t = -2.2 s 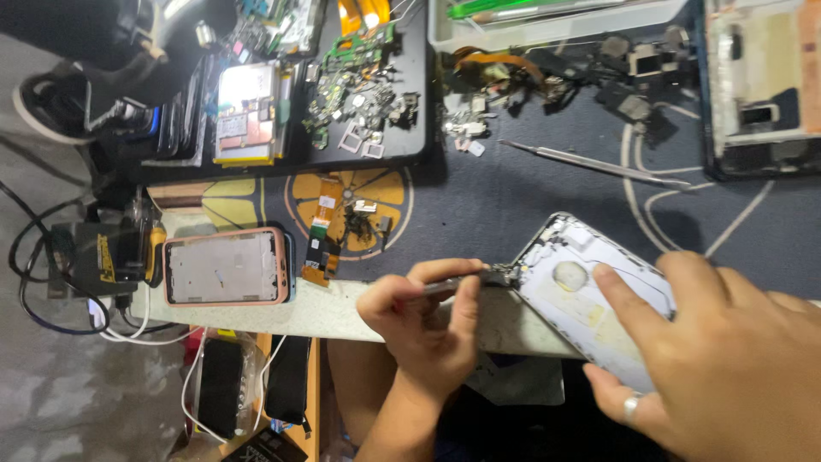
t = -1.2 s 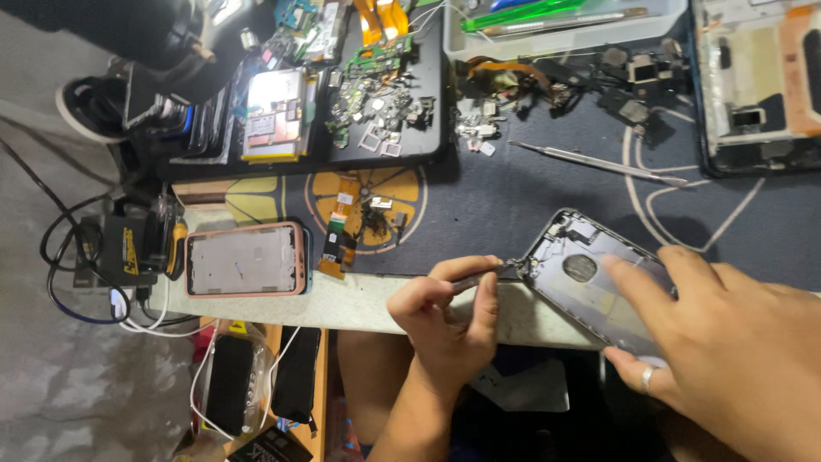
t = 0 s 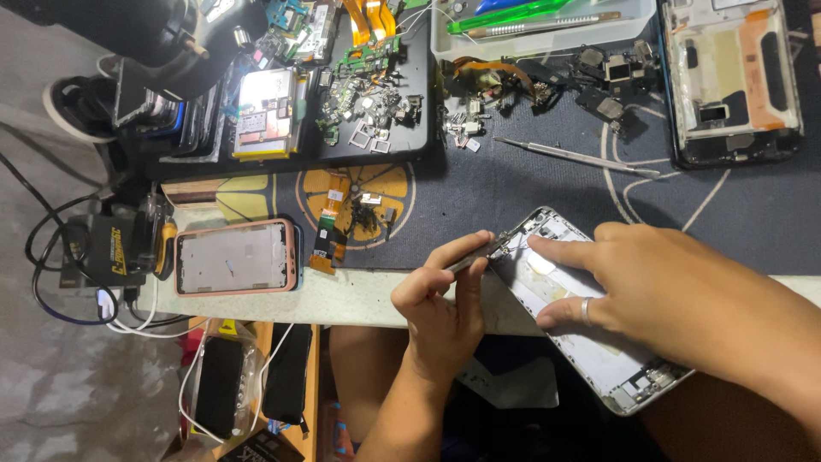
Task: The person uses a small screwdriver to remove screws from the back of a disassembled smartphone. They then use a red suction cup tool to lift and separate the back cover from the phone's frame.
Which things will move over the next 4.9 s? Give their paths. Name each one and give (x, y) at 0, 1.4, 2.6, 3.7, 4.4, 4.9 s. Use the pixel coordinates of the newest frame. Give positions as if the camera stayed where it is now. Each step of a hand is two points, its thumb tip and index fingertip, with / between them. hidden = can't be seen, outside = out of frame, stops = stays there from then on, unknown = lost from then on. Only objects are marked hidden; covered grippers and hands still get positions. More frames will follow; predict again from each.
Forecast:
silver phone back housing: (590, 308) (596, 311) (600, 305) (634, 255) (627, 255) (627, 256)
small red-capped screwdriver: (467, 261) (474, 268) (491, 278) (491, 226) (529, 219) (532, 221)
left hand: (481, 262)/(443, 274) (489, 263)/(451, 281) (504, 267)/(477, 298) (502, 224)/(454, 222) (536, 227)/(514, 207) (532, 224)/(525, 205)
right hand: (546, 320)/(539, 245) (542, 320)/(542, 249) (576, 344)/(553, 245) (665, 313)/(640, 239) (659, 325)/(640, 258) (652, 328)/(637, 254)

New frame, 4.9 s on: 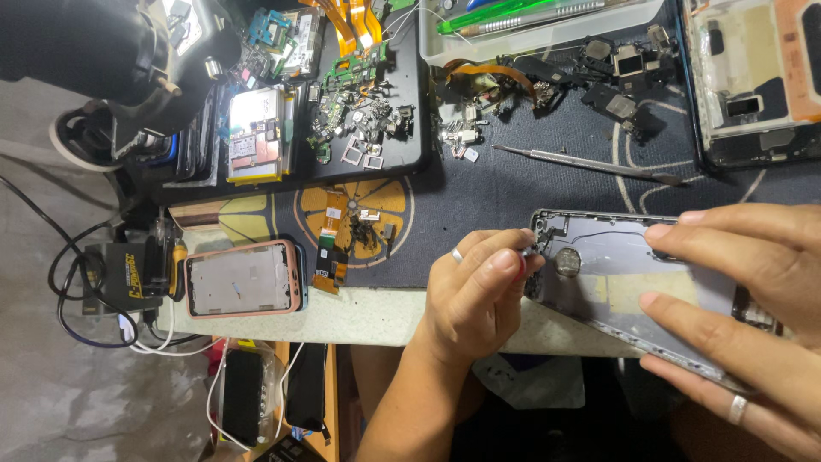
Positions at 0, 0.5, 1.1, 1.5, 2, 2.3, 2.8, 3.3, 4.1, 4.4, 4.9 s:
silver phone back housing: (639, 285) (625, 276) (610, 282) (608, 285) (609, 289) (607, 290) (609, 290) (605, 290) (605, 291) (605, 291) (618, 284)
small red-capped screwdriver: (527, 254) (529, 253) (530, 251) (532, 250) (528, 254) (527, 253) hidden hidden hidden hidden (470, 264)
left hand: (530, 253)/(515, 243) (529, 257)/(532, 235) (527, 256)/(534, 230) (522, 255)/(521, 238) (522, 252)/(512, 240) (520, 253)/(510, 241) (521, 256)/(525, 237) (532, 260)/(544, 235) (523, 251)/(531, 229) (527, 247)/(505, 235) (493, 263)/(442, 249)
right hand: (670, 364)/(649, 286) (632, 351)/(612, 277) (605, 345)/(616, 278) (597, 337)/(595, 282) (598, 337)/(602, 284) (591, 336)/(597, 283) (597, 336)/(601, 278) (589, 336)/(595, 279) (593, 332)/(598, 275) (590, 334)/(598, 277) (622, 339)/(617, 278)

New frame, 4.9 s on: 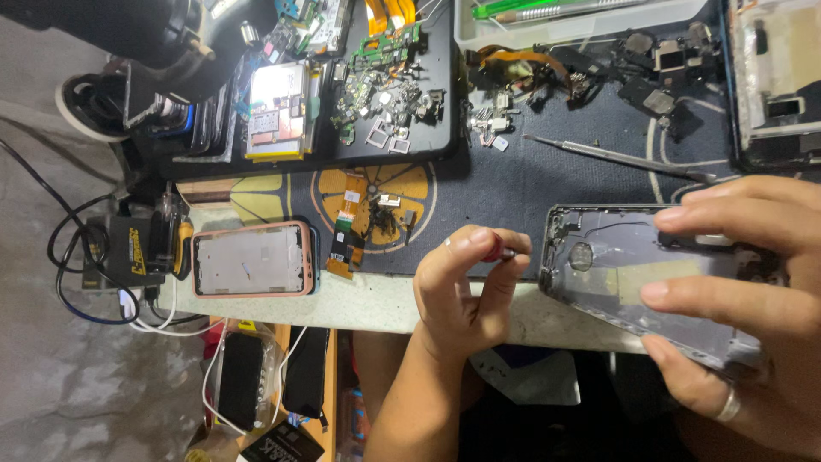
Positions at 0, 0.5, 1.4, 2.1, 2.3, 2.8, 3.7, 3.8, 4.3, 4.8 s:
silver phone back housing: (654, 278) (655, 278) (667, 262) (683, 248) (685, 241) (692, 235) (645, 298) (643, 296) stops
small red-capped screwdriver: (502, 252) (503, 254) (507, 257) (523, 253) (528, 253) (519, 245) (511, 244) (511, 242) (487, 259) (493, 255)
left hand: (522, 252)/(477, 233) (550, 264)/(521, 249) (535, 259)/(469, 247) (543, 250)/(502, 246) (537, 247)/(511, 251) (541, 243)/(496, 237) (537, 245)/(473, 241) (539, 245)/(475, 238) (520, 256)/(448, 254) (522, 257)/(461, 250)
right hand: (651, 335)/(659, 271) (658, 343)/(664, 286) (695, 322)/(706, 251) (724, 300)/(732, 240) (731, 286)/(739, 222) (753, 279)/(764, 184) (683, 372)/(642, 271) (685, 375)/(642, 271) stops

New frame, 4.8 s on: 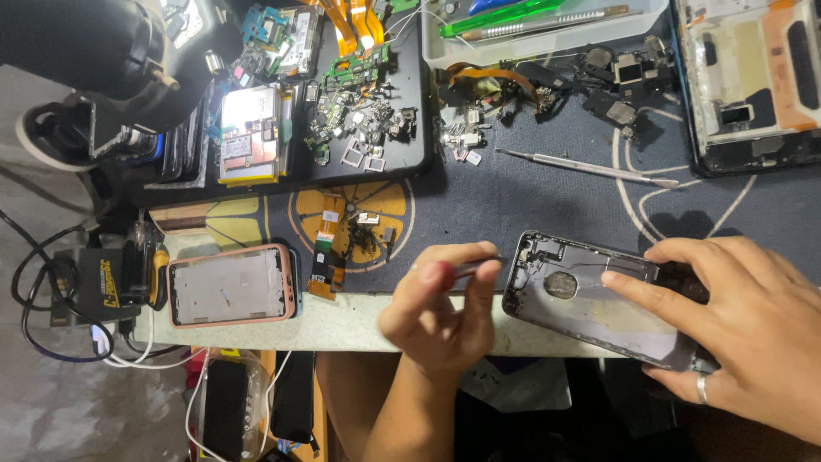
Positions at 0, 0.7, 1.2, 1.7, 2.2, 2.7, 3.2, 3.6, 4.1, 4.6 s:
silver phone back housing: (608, 299) (616, 306) (619, 301) (687, 259) (665, 283) (655, 289) (624, 305) (601, 288) (606, 288) (601, 278)
small red-capped screwdriver: (464, 269) (474, 267) (457, 294) (443, 258) (480, 250) (514, 264) (494, 261) (511, 255) (433, 259) (420, 257)
left hand: (493, 268)/(432, 267) (499, 266)/(435, 274) (486, 282)/(424, 287) (471, 254)/(410, 257) (501, 251)/(449, 255) (536, 257)/(478, 257) (516, 260)/(466, 255) (528, 248)/(490, 251) (450, 260)/(381, 250) (445, 261)/(381, 256)
right hand: (661, 371)/(604, 274) (685, 364)/(618, 282) (694, 356)/(661, 303) (798, 259)/(739, 230) (726, 249)/(687, 241) (705, 267)/(658, 230) (589, 255)/(570, 217) (646, 365)/(656, 234) (636, 310)/(648, 244) (631, 279)/(610, 223)

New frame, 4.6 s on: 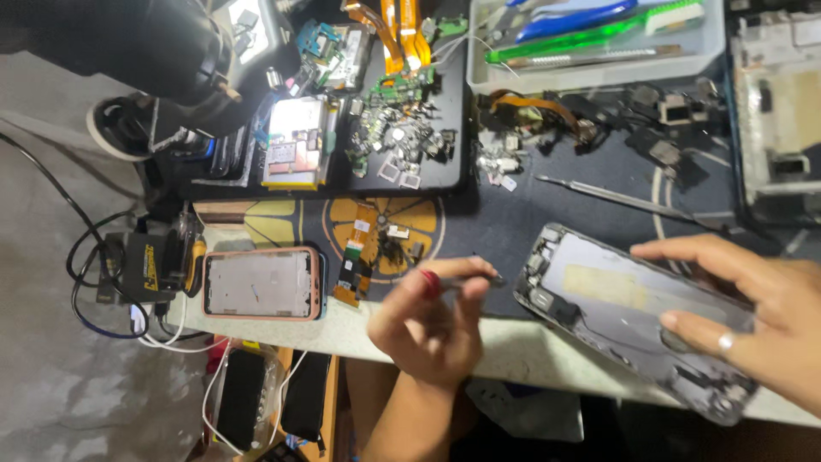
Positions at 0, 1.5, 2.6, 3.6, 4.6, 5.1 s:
silver phone back housing: (635, 316) (643, 331) (635, 330) (627, 324) (607, 273) (606, 270)
small red-capped screwdriver: (457, 281) (497, 281) (513, 279) (471, 231) (532, 294) (533, 290)
left hand: (480, 287)/(420, 278) (513, 281)/(460, 280) (534, 272)/(494, 275) (486, 234)/(430, 214) (554, 300)/(501, 287) (548, 294)/(505, 280)
right hand: (667, 320)/(649, 260) (671, 333)/(629, 267) (657, 329)/(621, 265) (647, 323)/(612, 262) (635, 301)/(609, 232) (625, 300)/(610, 225)

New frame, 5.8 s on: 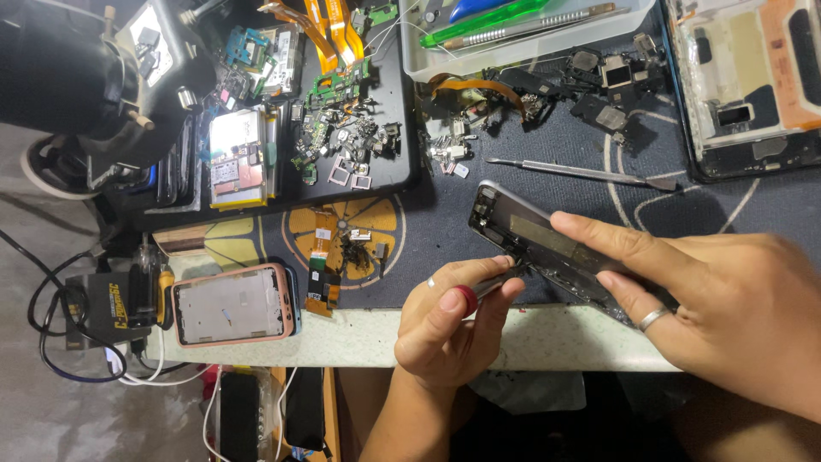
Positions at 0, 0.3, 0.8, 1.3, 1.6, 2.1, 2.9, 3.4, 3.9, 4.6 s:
silver phone back housing: (571, 254) (571, 254) (569, 257) (560, 260) (560, 257) (575, 253) (585, 246) (581, 240) stops
small red-capped screwdriver: (490, 285) (490, 285) (489, 283) (488, 279) (498, 275) (562, 259) (574, 267) (552, 252) stops
left hand: (516, 283)/(450, 287) (514, 283)/(452, 283) (516, 283)/(451, 279) (517, 279)/(461, 274) (528, 270)/(476, 270) (548, 274)/(558, 251) (563, 267)/(577, 252) (556, 261)/(561, 252) (557, 257)/(553, 249) (556, 255)/(547, 250)
right hand: (594, 284)/(560, 213) (595, 283)/(562, 214) (595, 286)/(562, 216) (604, 299)/(555, 236) (608, 294)/(560, 233) (635, 304)/(577, 227) (631, 289)/(589, 209) (621, 286)/(595, 207) stops

